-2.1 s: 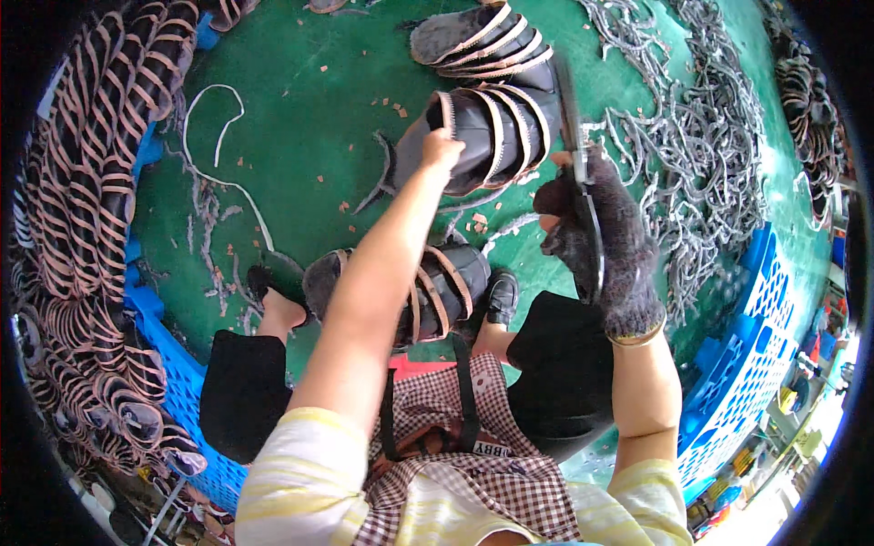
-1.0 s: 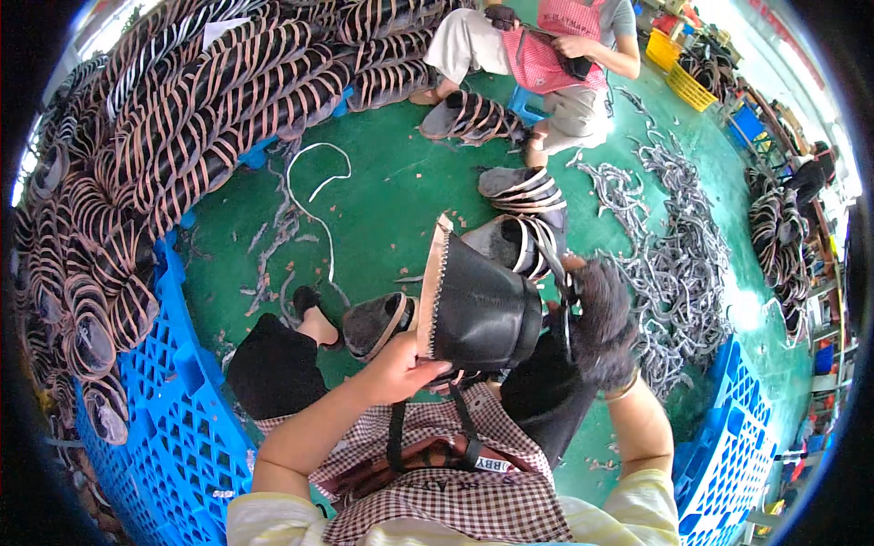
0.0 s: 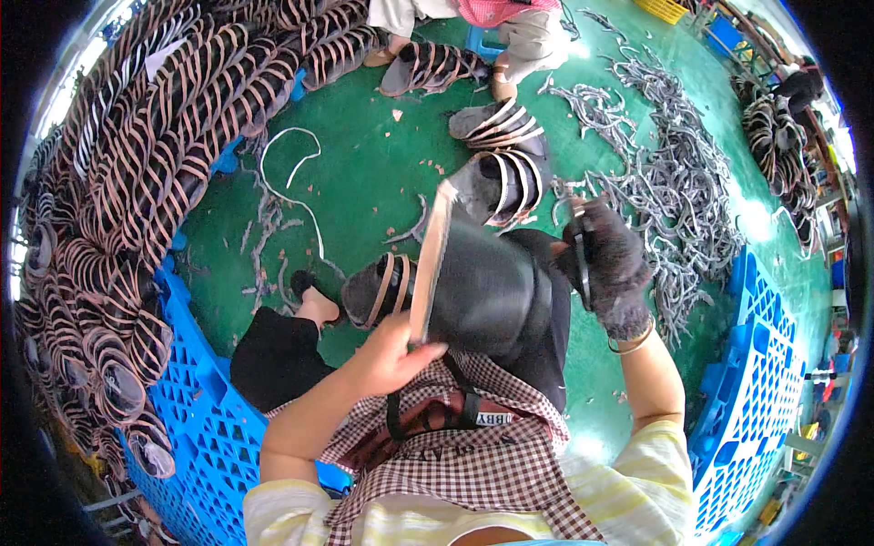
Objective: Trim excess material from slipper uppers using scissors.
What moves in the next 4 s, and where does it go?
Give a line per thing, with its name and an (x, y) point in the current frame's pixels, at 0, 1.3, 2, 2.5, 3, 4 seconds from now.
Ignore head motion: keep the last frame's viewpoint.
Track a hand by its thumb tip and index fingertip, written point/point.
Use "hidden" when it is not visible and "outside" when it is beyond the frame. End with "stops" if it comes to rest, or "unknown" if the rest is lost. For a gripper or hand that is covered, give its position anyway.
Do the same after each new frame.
black-handled metal scissors: (579, 239) (595, 224) (575, 183) (499, 261) (475, 277) (454, 280)
black slipper upper with smooth gray lining: (471, 284) (485, 269) (429, 172) (365, 243) (368, 254) (382, 244)
left hand: (435, 352)/(449, 319) (432, 204)/(437, 208) (427, 257)/(436, 245) (367, 294)/(365, 268) (341, 294)/(344, 278) (422, 296)/(431, 297)
right hand: (546, 255)/(565, 225) (560, 256)/(568, 222) (529, 205)/(544, 177) (498, 285)/(512, 245) (492, 301)/(477, 248) (456, 317)/(459, 263)

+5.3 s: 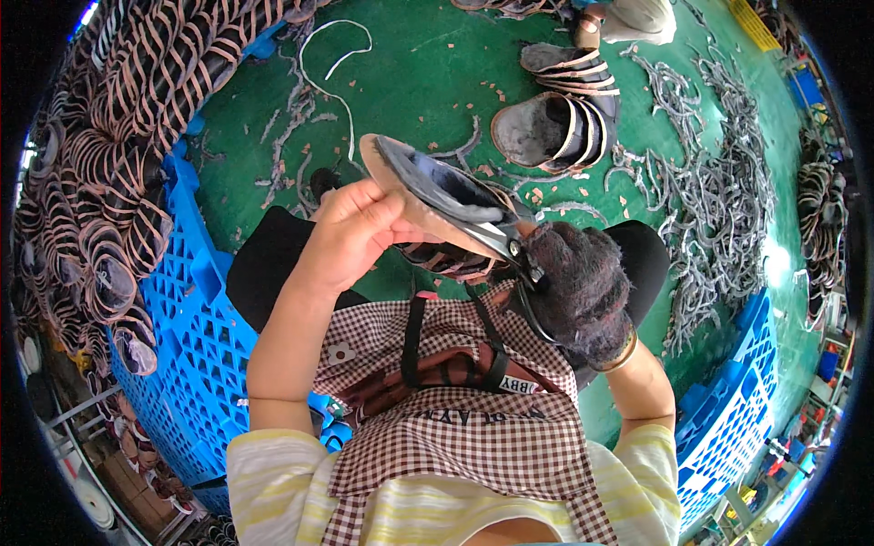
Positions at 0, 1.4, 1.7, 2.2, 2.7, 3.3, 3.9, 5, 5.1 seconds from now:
black-handled metal scissors: (516, 254) (558, 209) (574, 191) (538, 223) (521, 236) (512, 236) (522, 229) (497, 185) (511, 162)
black slipper upper with smooth gray lining: (444, 198) (437, 173) (475, 184) (408, 164) (410, 172) (408, 164) (439, 180) (425, 118) (404, 130)
left hand: (392, 196)/(423, 188) (487, 254)/(496, 232) (396, 186)/(413, 184) (348, 154)/(370, 140) (363, 170)/(383, 156) (417, 199)/(431, 189) (437, 225)/(444, 226) (360, 110)/(395, 108) (365, 107)/(381, 104)
right hand: (512, 286)/(528, 231) (523, 215)/(527, 189) (545, 214)/(546, 190) (543, 244)/(552, 200) (526, 276)/(534, 210) (501, 252)/(518, 190) (507, 267)/(524, 200) (500, 186)/(499, 150) (513, 159)/(513, 135)

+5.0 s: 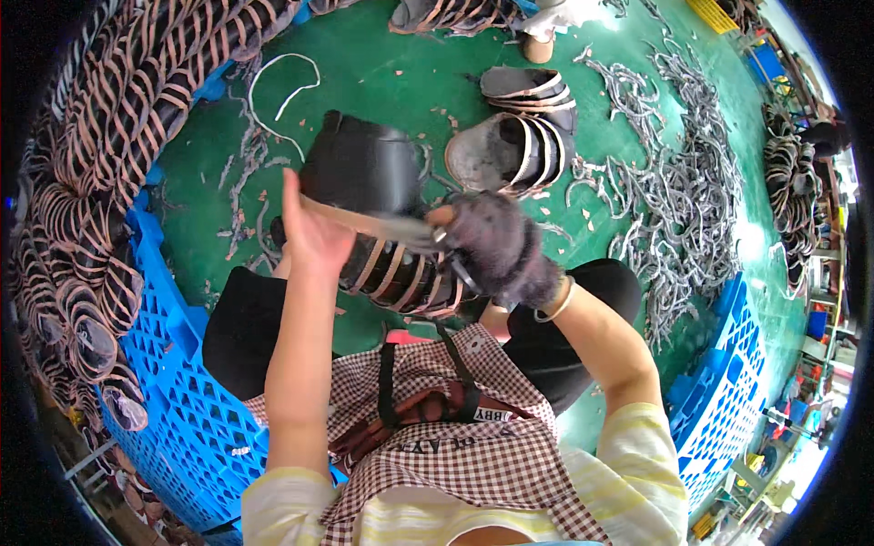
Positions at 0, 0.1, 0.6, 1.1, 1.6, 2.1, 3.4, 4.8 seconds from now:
black-handled metal scissors: (448, 246) (463, 206) (523, 130) (515, 112) (605, 288) (639, 242) (501, 269) (463, 305)
black slipper upper with smooth gray lining: (366, 184) (348, 190) (345, 259) (336, 241) stops
black slipper upper with fluffy gray lining: (485, 153) (485, 153) (482, 154) (449, 215) (524, 313) (509, 286) (326, 240) (367, 227)
left hand: (301, 176)/(337, 166) (308, 167)/(325, 159) (376, 245)/(372, 252) (475, 132)/(476, 119) (514, 284)/(511, 279) (460, 216)/(465, 220) (351, 304)/(343, 277) (406, 310)/(418, 318)
right hand: (451, 244)/(446, 209) (465, 202)/(463, 178) (528, 136)/(533, 126) (520, 149)/(519, 100) (592, 295)/(602, 264) (601, 274)/(612, 230) (493, 302)/(524, 251) (463, 340)/(476, 277)

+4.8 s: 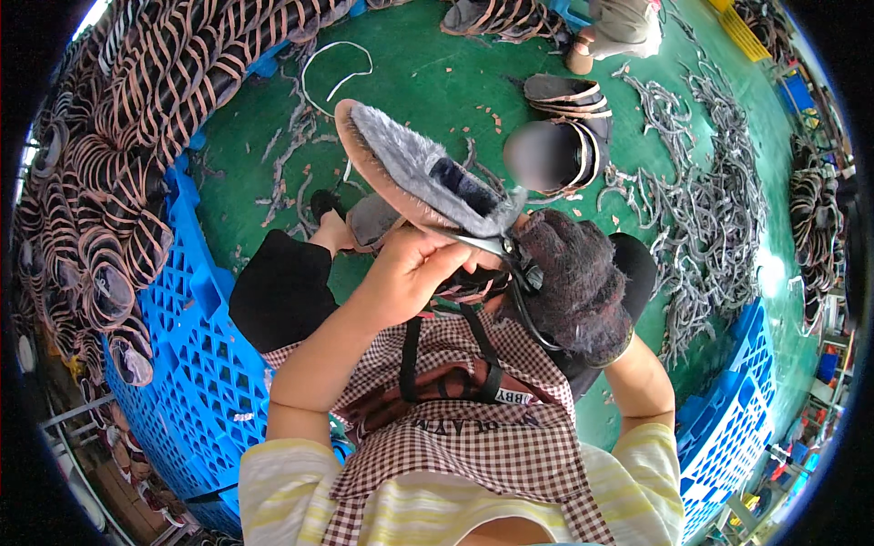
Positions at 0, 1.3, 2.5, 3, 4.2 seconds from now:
black-handled metal scissors: (508, 251) (505, 256) (572, 226) (520, 262) (490, 263)
black slipper upper with fluffy gray lining: (426, 177) (444, 195) (484, 210) (407, 206) (416, 201)
left hand: (458, 245)/(465, 259) (422, 207)/(446, 205) (402, 203)/(419, 203) (346, 194)/(363, 171) (427, 256)/(430, 253)
right hand: (504, 286)/(523, 225) (496, 293)/(514, 240) (539, 260)/(543, 231) (516, 288)/(530, 241) (478, 296)/(505, 246)

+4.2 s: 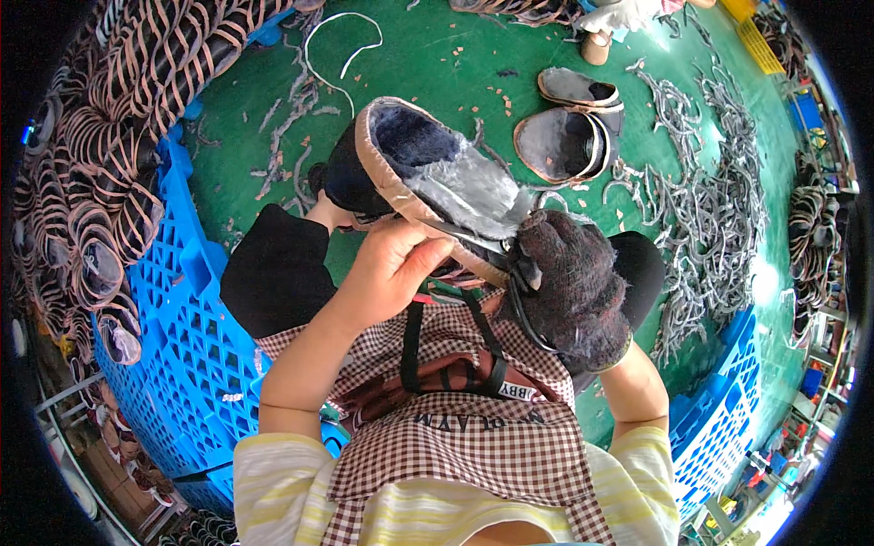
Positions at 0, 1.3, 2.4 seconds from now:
black-handled metal scissors: (509, 257) (574, 132) (591, 121)
black slipper upper with fluffy gray lining: (434, 184) (478, 185) (396, 178)
left hand: (443, 245)/(446, 241) (396, 243)/(407, 235) (418, 195)/(415, 181)
right hand: (495, 290)/(527, 240) (546, 194)/(563, 144) (589, 134)/(596, 126)

